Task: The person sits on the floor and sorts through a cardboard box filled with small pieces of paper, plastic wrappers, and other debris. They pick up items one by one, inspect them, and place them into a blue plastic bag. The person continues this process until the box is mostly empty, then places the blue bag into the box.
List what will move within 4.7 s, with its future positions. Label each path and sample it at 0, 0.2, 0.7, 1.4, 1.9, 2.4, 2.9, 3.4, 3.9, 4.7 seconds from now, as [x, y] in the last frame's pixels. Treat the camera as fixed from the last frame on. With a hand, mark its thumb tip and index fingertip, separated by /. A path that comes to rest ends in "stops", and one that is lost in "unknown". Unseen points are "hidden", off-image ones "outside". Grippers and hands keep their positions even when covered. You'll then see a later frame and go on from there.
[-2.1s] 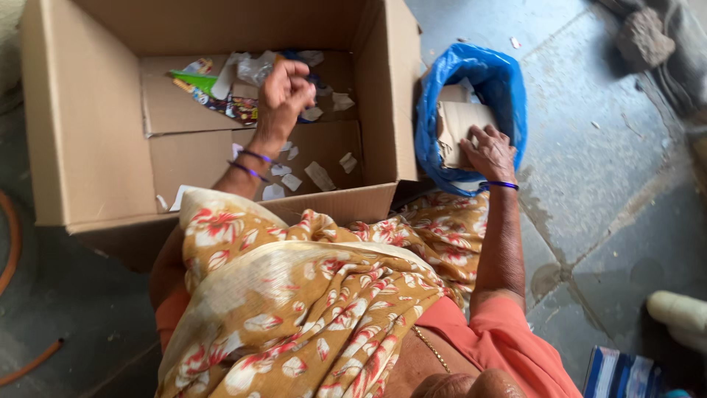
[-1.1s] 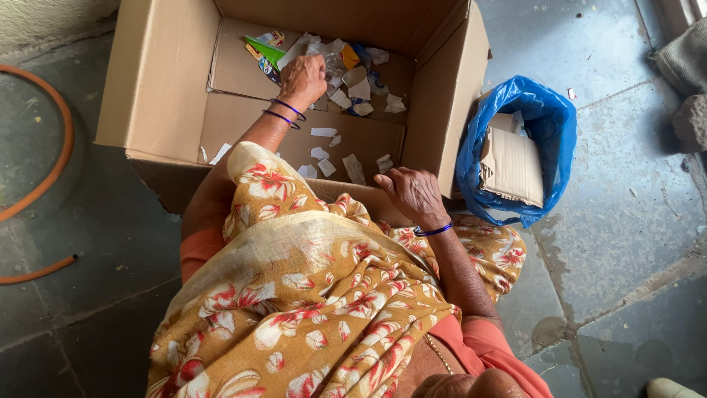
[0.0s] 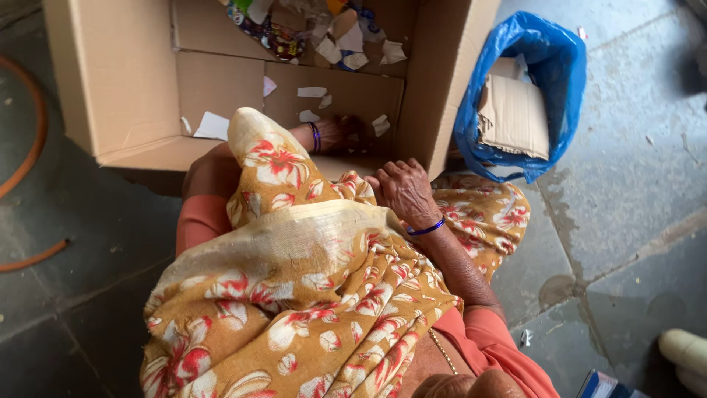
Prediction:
large cardboard box: [285, 72] [266, 74] [274, 75] [268, 72] [289, 71] [286, 73] [293, 66] [276, 64] [261, 67] [275, 68]
dark printed snack wrapper: [274, 39] [274, 39] [274, 39] [274, 39] [274, 39] [274, 39] [274, 39] [275, 34] [282, 34] [299, 32]
green wrapper: [242, 4] [242, 4] [242, 4] [242, 4] [242, 4] [242, 4] [242, 4] outside outside hidden
blue plastic scrap: outside outside outside outside outside outside outside outside [381, 22] hidden
handful of torn paper scraps: [353, 135] [360, 123] [368, 106] [518, 93] [535, 82] stops
left hand: [346, 148]/[372, 130] [357, 147]/[377, 130] [384, 100]/[386, 85] [533, 55]/outside [304, 123]/[312, 70] [322, 123]/[334, 108] [282, 32]/[282, 10] outside [383, 61]/[367, 2] outside
right hand: [366, 177]/[383, 182] [368, 184]/[376, 182] [368, 183]/[379, 182] [376, 182]/[377, 171] [373, 172]/[387, 183] [374, 171]/[388, 180] [379, 171]/[393, 182] [393, 184]/[400, 184] [388, 190]/[397, 177] [376, 146]/[393, 160]

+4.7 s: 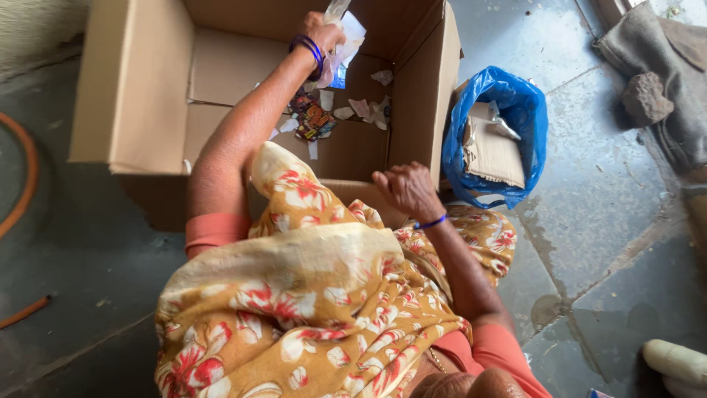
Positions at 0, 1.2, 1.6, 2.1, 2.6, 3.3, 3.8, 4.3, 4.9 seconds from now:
large cardboard box: [282, 105] [293, 84] stops
long clear plastic strip: [336, 11] [371, 38] [315, 37] [341, 56] [351, 56] [367, 62] [384, 77] [406, 82] [436, 64]
blue plastic scrap: hidden hidden hidden [354, 15] [345, 23] [354, 28] [382, 60] [400, 69] [302, 56]
white paper slip: [350, 33] [395, 31] [345, 46] [365, 76] [389, 89] [462, 109] [512, 123] stops
white tissue strip: hidden hidden hidden hidden [351, 110] [354, 113] [367, 129] [369, 136] [362, 105]
blue and clear wrapper: [337, 73] [379, 89] [339, 100] [358, 115] [374, 122] stops
small brown corrugated cardboard piece: hidden hidden hidden hidden [335, 120] [343, 130] [349, 138] [343, 132] [336, 126]
pinkish clear plastic scrap: [323, 75] [350, 89] [314, 108] [327, 128] [330, 140] [335, 140] [340, 153] [343, 149] [333, 146]
small yellow wrapper: hidden hidden hidden hidden hidden hidden hidden [303, 98] [294, 86]
left hand: [341, 38]/[333, 36] [373, 41]/[370, 10] [329, 59]/[327, 53] [352, 87]/[355, 80] [355, 84]/[355, 86] [360, 85]/[362, 87] [378, 108]/[371, 101] [385, 126]/[376, 104] [355, 95]/[358, 82]
right hand: [376, 173]/[392, 188] [426, 58]/[405, 49] [363, 76]/[355, 51] [374, 76]/[373, 63] [397, 75]/[400, 80] [512, 87]/[517, 79] [389, 99]/[396, 101] [414, 95]/[417, 93] [481, 84]/[483, 91]

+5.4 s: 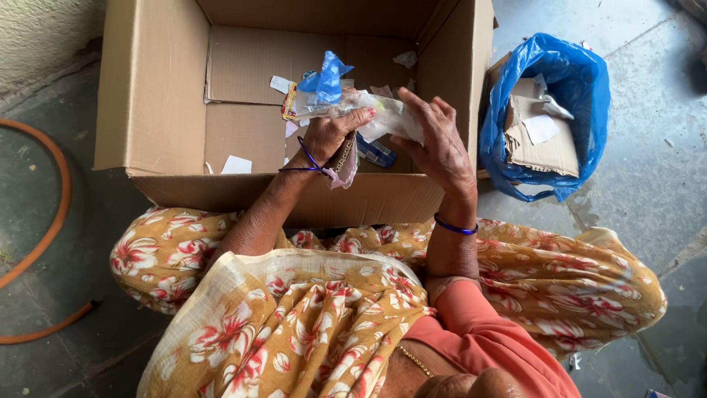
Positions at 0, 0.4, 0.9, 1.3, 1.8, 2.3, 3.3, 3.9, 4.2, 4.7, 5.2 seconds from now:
long clear plastic strip: [370, 113] [574, 76] [548, 135] [548, 135] [548, 135] [548, 135] [545, 142] [557, 100] [548, 104] [527, 108] [527, 108]
blue plastic scrap: [325, 78] [416, 83] [565, 91] stops
white tissue strip: [373, 122] [372, 120] [377, 111] [384, 116] [431, 108] [531, 80] [531, 80] [531, 80] hidden hidden hidden
small white paper piece: hidden hidden hidden hidden [374, 134] [370, 131] [373, 125] [372, 125] [380, 112] [382, 102] [402, 116]
grey cardboard strip: hidden hidden hidden hidden hidden hidden hidden hidden [379, 154] [375, 147] [375, 137]
small brown corrugated cardboard piece: [344, 153] [342, 155] [342, 155] [354, 163] [348, 161] [346, 158] [348, 151] [347, 154] [347, 150] [345, 146] [351, 156]
pinkish clear plastic scrap: [342, 171] [339, 173] [352, 167] [356, 178] [352, 178] [351, 174] [356, 170] [353, 171] [343, 172] [348, 169] [349, 174]
left hand: [368, 115]/[366, 113] [376, 110]/[363, 118] [364, 112]/[365, 115] [379, 121]/[378, 115] [376, 119]/[375, 122] [371, 116]/[370, 117] [375, 110]/[374, 112] [373, 110]/[372, 113] [369, 105]/[374, 103] [359, 109]/[363, 90] [373, 123]/[377, 84]
right hand: [402, 140]/[406, 91] [565, 122]/[591, 87] [557, 103]/[616, 98] [395, 131]/[407, 100] [474, 98]/[471, 97] [554, 125]/[567, 126] [524, 177]/[573, 165] [579, 79]/[583, 70] [501, 81]/[504, 74] [527, 90]/[545, 77] [422, 112]/[420, 108]

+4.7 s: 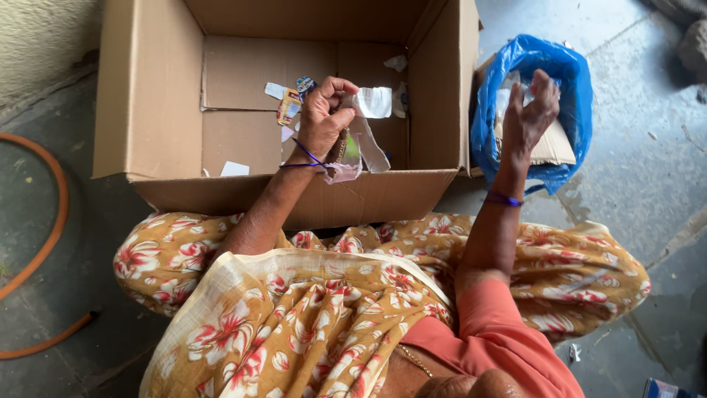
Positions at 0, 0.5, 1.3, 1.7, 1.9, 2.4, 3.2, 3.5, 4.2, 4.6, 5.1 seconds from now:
green wrapper: [350, 148] [357, 149] [360, 128] [346, 131] [342, 128] [345, 120] [478, 89] [553, 94] [518, 96] stops
small white paper piece: [374, 102] [395, 115] hidden hidden hidden hidden hidden hidden hidden hidden hidden
grey cardboard strip: [370, 146] [368, 135] [370, 116] [508, 73] [570, 85] [518, 115] [518, 115] [518, 115] [518, 115] [518, 115] hidden
small brown corrugated cardboard piece: [339, 147] [348, 155] [340, 151] [334, 150] [329, 150] [331, 153] [340, 159] [339, 154] [370, 126] [386, 125] [493, 98]
left hand: [352, 110]/[355, 91] [366, 122]/[369, 84] [355, 106]/[350, 69] [343, 110]/[344, 75] [338, 109]/[337, 72] [347, 109]/[338, 67] [367, 121]/[356, 68] [365, 114]/[358, 81] [360, 96]/[355, 93] [366, 110]/[367, 106] [358, 106]/[361, 98]
right hand: [516, 85]/[534, 72] [415, 110]/[412, 106] [391, 135]/[388, 125] [521, 101]/[526, 95] [569, 110]/[574, 103] [546, 100]/[580, 89] [515, 98]/[513, 96] [582, 112]/[595, 108] [376, 134]/[381, 117] [402, 128]/[402, 111] [509, 103]/[522, 92]

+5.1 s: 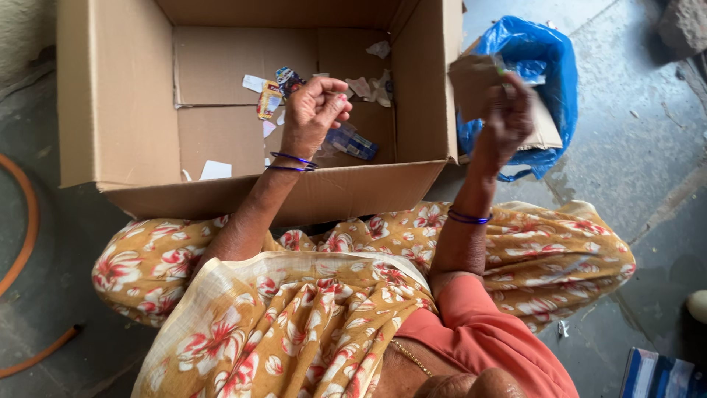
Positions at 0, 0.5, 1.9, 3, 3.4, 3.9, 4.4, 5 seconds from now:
dark printed snack wrapper: [289, 82] [289, 82] [286, 62] [337, 115] [338, 113] [349, 116] [360, 128] [362, 126]
small brown corrugated cardboard piece: [477, 84] hidden [504, 108] stops
pale torn paper scrap: hidden hidden hidden [364, 90] [404, 85] [448, 108] [490, 130] [490, 130]
left hand: [341, 96]/[344, 88] [276, 63]/[267, 56] [275, 53]/[250, 24] [333, 95]/[330, 91] [327, 93]/[321, 87] [335, 98]/[335, 91] [333, 94]/[332, 93] [332, 91]/[327, 85]
right hand: [493, 89]/[506, 77] [465, 73]/[474, 55] [318, 65]/[319, 53] [371, 90]/[370, 92] [413, 84]/[413, 79] [478, 79]/[481, 68] [395, 111]/[392, 96] [388, 118]/[389, 118]

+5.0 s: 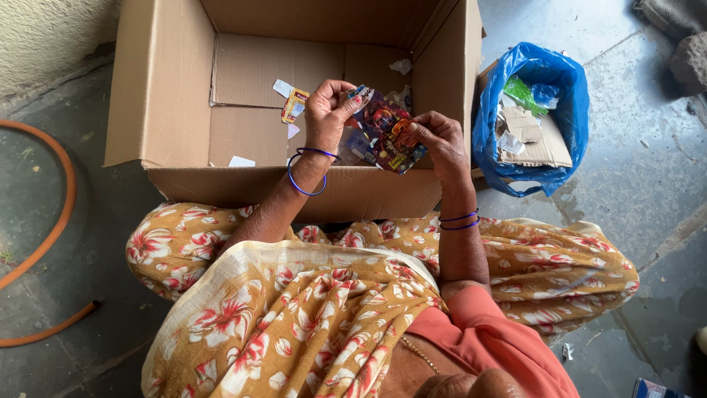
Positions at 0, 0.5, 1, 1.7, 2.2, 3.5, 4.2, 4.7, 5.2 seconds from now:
dark printed snack wrapper: [387, 130] [539, 94] [519, 113] stops
small cardboard scrap: hidden [353, 101] [375, 111] [391, 126] [391, 127] hidden hidden hidden hidden
thin beige scrap: hidden hidden hidden hidden hidden [383, 102] [357, 84] hidden hidden
left hand: [359, 97]/[354, 91] [352, 97]/[350, 92] [370, 110]/[369, 100] [387, 122]/[389, 116] [387, 128]/[387, 114] [385, 185]/[387, 170] stops
right hand: [410, 125]/[410, 126] [552, 108]/[549, 109] [533, 107]/[546, 100] [397, 136]/[398, 126] [396, 136]/[395, 129] [386, 113]/[384, 86] [359, 68]/[357, 64] [541, 55]/[535, 52] [409, 65]/[426, 43]

